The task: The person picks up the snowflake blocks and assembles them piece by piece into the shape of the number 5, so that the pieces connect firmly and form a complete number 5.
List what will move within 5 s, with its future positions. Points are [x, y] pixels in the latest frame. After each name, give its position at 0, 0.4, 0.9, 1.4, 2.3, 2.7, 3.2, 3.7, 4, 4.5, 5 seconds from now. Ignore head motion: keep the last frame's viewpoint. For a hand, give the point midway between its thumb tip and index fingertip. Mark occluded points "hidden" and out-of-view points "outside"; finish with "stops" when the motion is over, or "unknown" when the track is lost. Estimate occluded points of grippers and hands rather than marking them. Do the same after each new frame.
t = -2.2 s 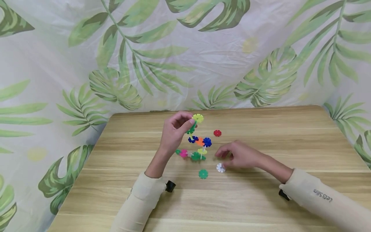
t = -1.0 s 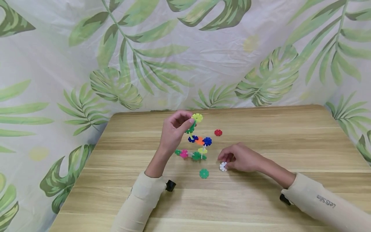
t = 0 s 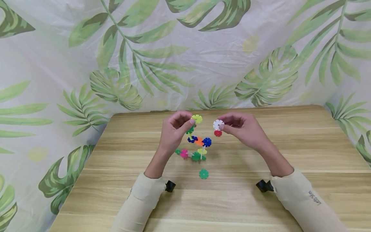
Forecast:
white snowflake block: [219, 125] [213, 119] [209, 119] [209, 118] [208, 119] [208, 118] [207, 120] [205, 121] [202, 121] [200, 120] [193, 119]
right hand: [212, 125] [206, 118] [202, 118] [203, 118] [202, 119] [201, 119] [200, 120] [199, 120] [196, 121] [197, 120] [200, 122]

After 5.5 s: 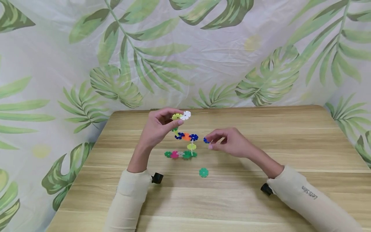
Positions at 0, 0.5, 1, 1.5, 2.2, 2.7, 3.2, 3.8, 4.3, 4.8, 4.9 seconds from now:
green snowflake block: [203, 173] [203, 173] [203, 173] [205, 172] [211, 132] [209, 116] [204, 112] [198, 114] [197, 115] stops
right hand: [200, 143] [197, 166] [195, 172] [198, 171] [205, 131] [203, 116] [198, 112] [194, 115] [193, 116] stops

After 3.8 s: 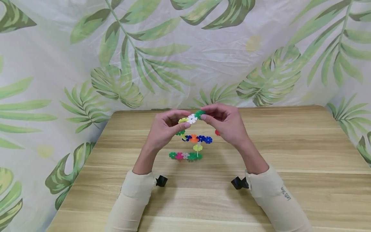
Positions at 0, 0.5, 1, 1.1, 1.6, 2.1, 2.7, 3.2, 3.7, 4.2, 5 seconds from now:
multicolored snowflake block assembly: [194, 138] [193, 138] [193, 139] [192, 138] [192, 139] [190, 142] [188, 144] stops
white snowflake block: [192, 119] [191, 119] [191, 120] [190, 120] [189, 122] [188, 123] [184, 125] stops
green snowflake block: [199, 115] [198, 115] [197, 116] [196, 116] [195, 118] [193, 119] [191, 120] stops
blue snowflake block: [209, 140] [209, 140] [209, 140] [209, 140] [209, 140] [209, 140] [209, 140] [209, 140] [209, 140] [208, 140] [211, 127]
right hand: [195, 115] [194, 116] [192, 117] [191, 117] [191, 117] [190, 118] [192, 116] [204, 117] [201, 134] [200, 139] [203, 125]

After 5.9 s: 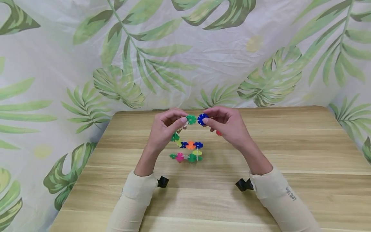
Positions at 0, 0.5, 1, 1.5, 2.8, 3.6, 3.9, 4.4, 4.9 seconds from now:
multicolored snowflake block assembly: [191, 145] [192, 147] [192, 145] [197, 139] [196, 139] [202, 140] [201, 140] [203, 139] [204, 141]
left hand: [180, 119] [179, 118] [179, 119] [182, 121] [183, 121] [184, 122] [182, 119] [186, 119] [188, 121]

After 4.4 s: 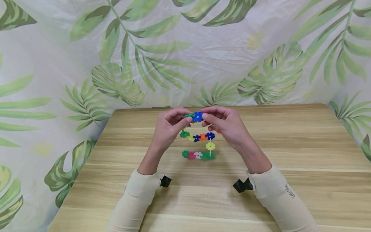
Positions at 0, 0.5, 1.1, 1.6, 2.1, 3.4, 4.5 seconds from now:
red snowflake block: [219, 131] [219, 131] [219, 131] [219, 130] [220, 131] [221, 116] [213, 115]
right hand: [195, 115] [196, 115] [208, 118] [210, 127] [211, 130] [213, 115] [205, 114]

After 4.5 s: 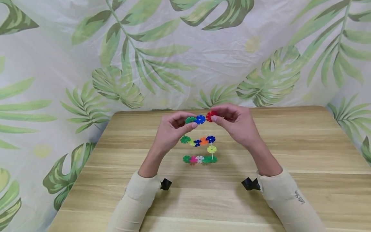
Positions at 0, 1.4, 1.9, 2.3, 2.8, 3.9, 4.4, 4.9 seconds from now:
white snowflake block: hidden hidden hidden hidden hidden hidden [191, 124] [197, 119]
green snowflake block: [191, 121] [192, 122] [191, 120] [188, 120] [188, 119] [191, 121] [195, 118] [202, 114]
blue snowflake block: [201, 119] [201, 120] [199, 118] [197, 118] [197, 119] [199, 121] [203, 119] [210, 117]
right hand: [204, 116] [201, 118] [206, 124] [203, 136] [206, 133] [198, 122] [202, 120] [208, 117]

